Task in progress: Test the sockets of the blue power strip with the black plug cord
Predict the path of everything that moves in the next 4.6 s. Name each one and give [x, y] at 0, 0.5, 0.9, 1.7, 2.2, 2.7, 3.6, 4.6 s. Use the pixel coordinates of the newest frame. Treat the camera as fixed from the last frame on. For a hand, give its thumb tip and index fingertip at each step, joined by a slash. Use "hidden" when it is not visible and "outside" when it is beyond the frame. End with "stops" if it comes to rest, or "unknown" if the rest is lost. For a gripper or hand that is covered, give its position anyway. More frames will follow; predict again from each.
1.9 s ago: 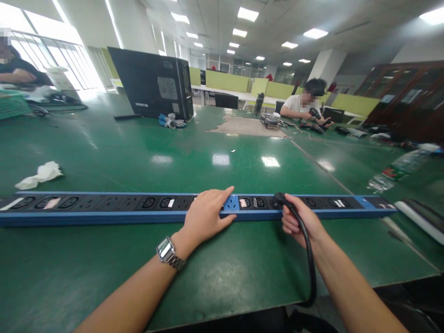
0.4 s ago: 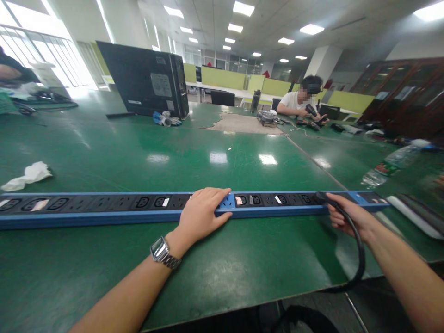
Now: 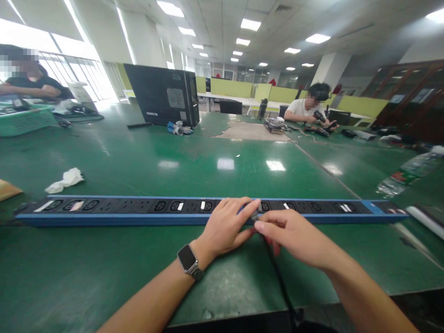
black power cord with plug: [275, 266] [175, 262] [167, 256] [247, 258] [316, 251] [313, 255] [381, 247] [356, 247]
left hand: [259, 222]/[266, 198] [201, 207]/[199, 195] [202, 193]/[198, 180] [245, 214]/[250, 192] [248, 216]/[244, 188] [248, 216]/[245, 191] [248, 216]/[246, 191] [252, 217]/[252, 187]
right hand: [266, 218]/[275, 235] [275, 222]/[278, 236] [273, 223]/[279, 237] [255, 201]/[252, 222] [297, 193]/[308, 213] [290, 199]/[298, 219] [347, 190]/[349, 206] [331, 187]/[333, 210]

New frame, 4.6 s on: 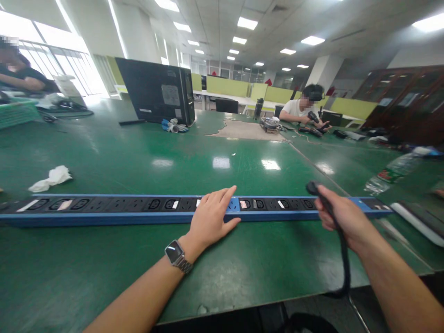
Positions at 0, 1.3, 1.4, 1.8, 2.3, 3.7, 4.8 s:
black power cord with plug: [343, 242] [172, 262] [172, 262] [241, 254] [240, 253] [242, 252] [300, 248]
left hand: [246, 216]/[246, 187] [198, 209]/[198, 198] [198, 206]/[196, 195] [239, 201]/[238, 194] [239, 202]/[240, 194] [240, 206]/[241, 196] [244, 218]/[239, 190]
right hand: [321, 186]/[323, 208] [271, 223]/[274, 239] [271, 222]/[275, 240] [272, 223]/[276, 240] [271, 223]/[275, 240] [271, 223]/[275, 241] [283, 196]/[285, 212]

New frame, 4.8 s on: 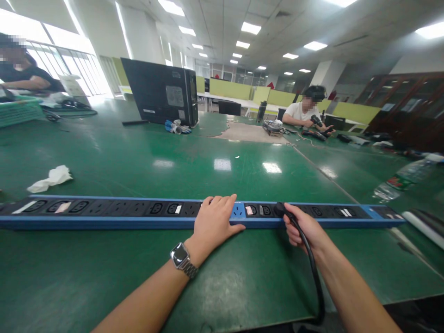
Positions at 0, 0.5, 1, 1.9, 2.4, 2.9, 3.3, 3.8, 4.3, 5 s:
black power cord with plug: [312, 259] [355, 250] [378, 255] [173, 256] [160, 251] [252, 248] [239, 254] [225, 262] [249, 264] [280, 257]
left hand: [251, 224]/[245, 194] [251, 223]/[246, 195] [250, 224]/[246, 195] [195, 199]/[193, 180] [198, 199]/[198, 189] [247, 211]/[249, 200] [250, 215]/[249, 203] [247, 209]/[246, 198] [247, 211]/[249, 201] [244, 223]/[239, 198]
right hand: [291, 202]/[294, 219] [336, 193]/[339, 210] [347, 205]/[356, 223] [273, 226]/[274, 241] [270, 235]/[276, 252] [269, 233]/[277, 251] [269, 234]/[276, 251] [269, 233]/[275, 249] [266, 233]/[273, 248] [277, 188]/[273, 205]

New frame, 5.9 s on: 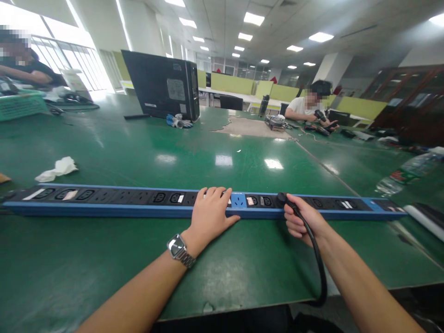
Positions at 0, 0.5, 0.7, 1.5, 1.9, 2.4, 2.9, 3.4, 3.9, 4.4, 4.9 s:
black power cord with plug: [316, 248] [317, 247] [314, 247] [371, 243] [378, 242] [382, 240] [373, 236] [181, 250] [180, 258] [238, 252] [248, 249]
left hand: [245, 214]/[240, 189] [245, 213]/[240, 189] [245, 213]/[240, 189] [245, 214]/[241, 190] [245, 213]/[240, 189] [245, 214]/[240, 189] [248, 213]/[244, 185] [207, 183]/[201, 174] [209, 202]/[211, 190] [247, 200]/[248, 187] [248, 201]/[252, 189]
right hand: [292, 193]/[298, 208] [294, 194]/[299, 209] [294, 194]/[297, 209] [347, 194]/[352, 210] [344, 195]/[352, 213] [348, 193]/[355, 210] [345, 184]/[348, 202] [266, 204]/[266, 218] [268, 211]/[269, 225] stops

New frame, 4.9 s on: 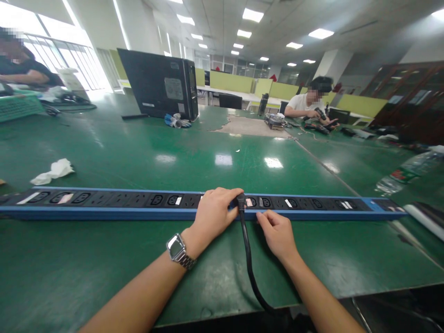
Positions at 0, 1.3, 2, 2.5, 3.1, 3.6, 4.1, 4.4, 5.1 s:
black power cord with plug: [248, 252] [249, 252] [317, 248] [316, 252] [383, 245] [383, 243] [372, 244] [321, 248] [166, 261]
left hand: [247, 202]/[252, 190] [239, 210]/[241, 188] [243, 214]/[239, 190] [243, 215]/[239, 191] [242, 214]/[238, 191] [242, 214]/[239, 191] [242, 214]/[239, 191] [249, 215]/[247, 185] [205, 199]/[203, 189]
right hand: [266, 211]/[268, 226] [248, 195]/[242, 214] [296, 196]/[303, 213] [295, 199]/[299, 218] [355, 196]/[360, 214] [349, 197]/[361, 214] [346, 203]/[355, 218] unknown

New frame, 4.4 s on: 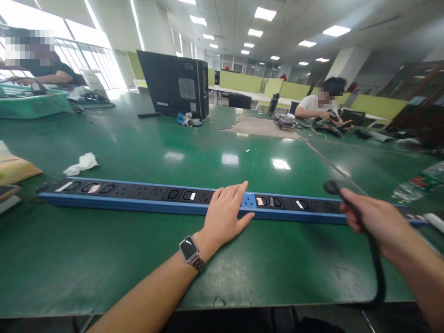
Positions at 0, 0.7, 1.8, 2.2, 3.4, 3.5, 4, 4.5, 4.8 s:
black power cord with plug: [332, 250] [184, 251] [265, 248] [254, 250] [324, 247] [326, 251] [326, 250] [326, 251] [369, 244]
left hand: [260, 213]/[258, 184] [218, 196]/[216, 186] [256, 200]/[259, 188] [255, 200]/[258, 189] [258, 212]/[252, 191] stops

